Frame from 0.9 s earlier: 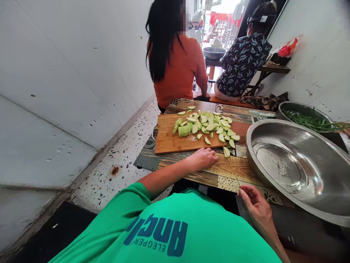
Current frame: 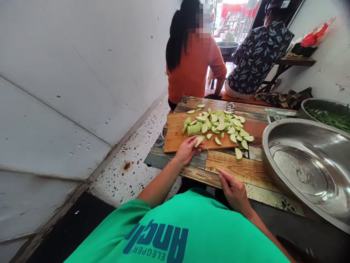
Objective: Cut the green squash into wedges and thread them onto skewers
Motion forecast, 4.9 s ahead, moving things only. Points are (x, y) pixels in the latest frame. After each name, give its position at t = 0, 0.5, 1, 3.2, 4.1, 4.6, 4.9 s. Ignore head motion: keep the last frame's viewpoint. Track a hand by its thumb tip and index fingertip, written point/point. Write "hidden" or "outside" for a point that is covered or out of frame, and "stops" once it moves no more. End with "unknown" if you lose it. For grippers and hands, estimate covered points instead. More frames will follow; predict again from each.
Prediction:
thin bamboo skewer: (215, 165) (211, 164) (212, 164) (209, 165) (208, 166) (213, 169) (214, 161)
green squash wedge: (199, 141) (200, 143) (201, 143) (204, 140) (204, 142) (210, 150) (213, 151)
left hand: (198, 139)/(200, 138) (197, 141)/(201, 140) (198, 141)/(202, 140) (202, 136)/(205, 138) (202, 139)/(204, 140) (208, 141)/(213, 147) (198, 134)/(201, 122)
right hand: (220, 177)/(216, 168) (219, 181)/(212, 170) (219, 180)/(213, 169) (207, 164)/(202, 167) (205, 159)/(200, 160) (208, 155)/(204, 160) (212, 156)/(207, 159)

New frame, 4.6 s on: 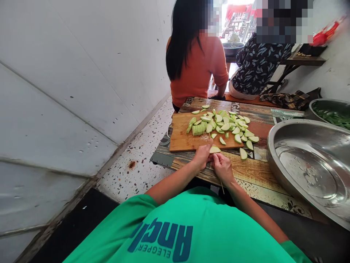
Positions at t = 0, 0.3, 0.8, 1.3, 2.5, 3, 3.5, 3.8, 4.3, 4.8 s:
thin bamboo skewer: (218, 168) (218, 160) (219, 160) (220, 160) (217, 160) stops
green squash wedge: (215, 150) (218, 150) (218, 151) (220, 151) (219, 161) stops
left hand: (213, 140)/(218, 147) (203, 134)/(206, 122) (203, 140)/(206, 130) (204, 139)/(210, 136) (206, 131)/(209, 130) (206, 131)/(210, 130) (206, 131)/(210, 130) (206, 131)/(209, 128) (206, 131)/(210, 130) (209, 131)/(211, 130)
right hand: (213, 154)/(209, 159) (217, 155)/(211, 159) (217, 156)/(212, 159) (218, 155)/(213, 159) (218, 168)/(213, 172) stops

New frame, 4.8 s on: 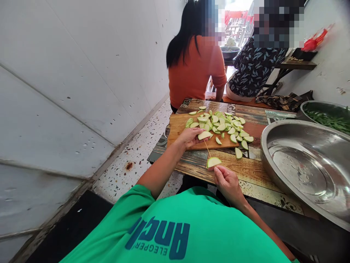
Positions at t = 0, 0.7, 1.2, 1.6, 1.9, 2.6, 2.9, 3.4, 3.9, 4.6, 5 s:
left hand: (205, 131)/(207, 130) (204, 133)/(207, 132) (204, 135)/(207, 133) (204, 135)/(206, 133) (206, 135)/(207, 133) (206, 136)/(205, 135) stops

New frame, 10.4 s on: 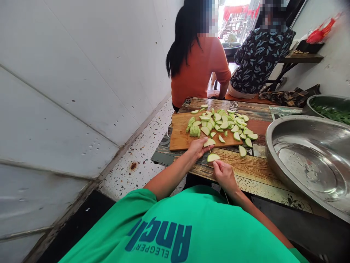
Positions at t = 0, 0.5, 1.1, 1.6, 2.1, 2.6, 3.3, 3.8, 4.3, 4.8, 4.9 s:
green squash wedge: (213, 157) (213, 156) (211, 153) (212, 151) (219, 147) (221, 153) (216, 157) (216, 158) (216, 157) (218, 154) (219, 154)
green squash wedge: (209, 142) (210, 143) (210, 143) (212, 145) (218, 140) (220, 141) (214, 145) (216, 146) stops
left hand: (208, 138)/(208, 139) (209, 139)/(209, 140) (209, 140)/(210, 140) (212, 138)/(213, 139) (221, 143)/(221, 146) (222, 148)/(224, 150) (213, 137)/(217, 140) stops
right hand: (212, 162)/(210, 168) (212, 159)/(207, 164) (211, 157)/(207, 162) (212, 157)/(210, 164) (220, 159)/(215, 164) (220, 160)/(217, 166) (216, 165)/(213, 170) (217, 165)/(213, 170) (216, 164)/(214, 168) (218, 160)/(215, 167) (220, 161)/(217, 166)

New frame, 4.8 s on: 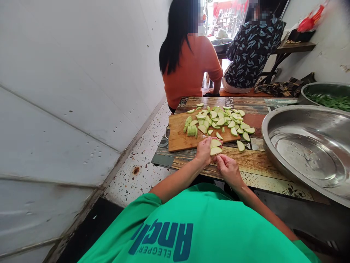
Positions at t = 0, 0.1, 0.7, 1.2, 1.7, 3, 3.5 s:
thin bamboo skewer: (217, 157) (217, 156) (225, 155) (222, 156) (222, 158) (220, 161) (219, 160)
green squash wedge: (216, 151) (216, 151) (225, 153) (224, 158) (224, 162) (223, 164) (221, 163)
green squash wedge: (215, 143) (215, 144) (224, 146) (222, 149) (222, 153) (220, 155) (219, 154)
green squash wedge: hidden hidden hidden (208, 130) (208, 133) (206, 135) (210, 138)
left hand: (212, 135)/(217, 139) (211, 135)/(216, 138) (201, 127)/(206, 129) (212, 128)/(210, 128) (209, 131)/(206, 132) (205, 134)/(208, 133) (209, 135)/(211, 135)
right hand: (216, 157)/(214, 164) (218, 158)/(216, 163) (226, 159)/(222, 164) (226, 167)/(221, 171) (227, 170)/(222, 174) (224, 171)/(220, 175) (222, 170)/(218, 174)

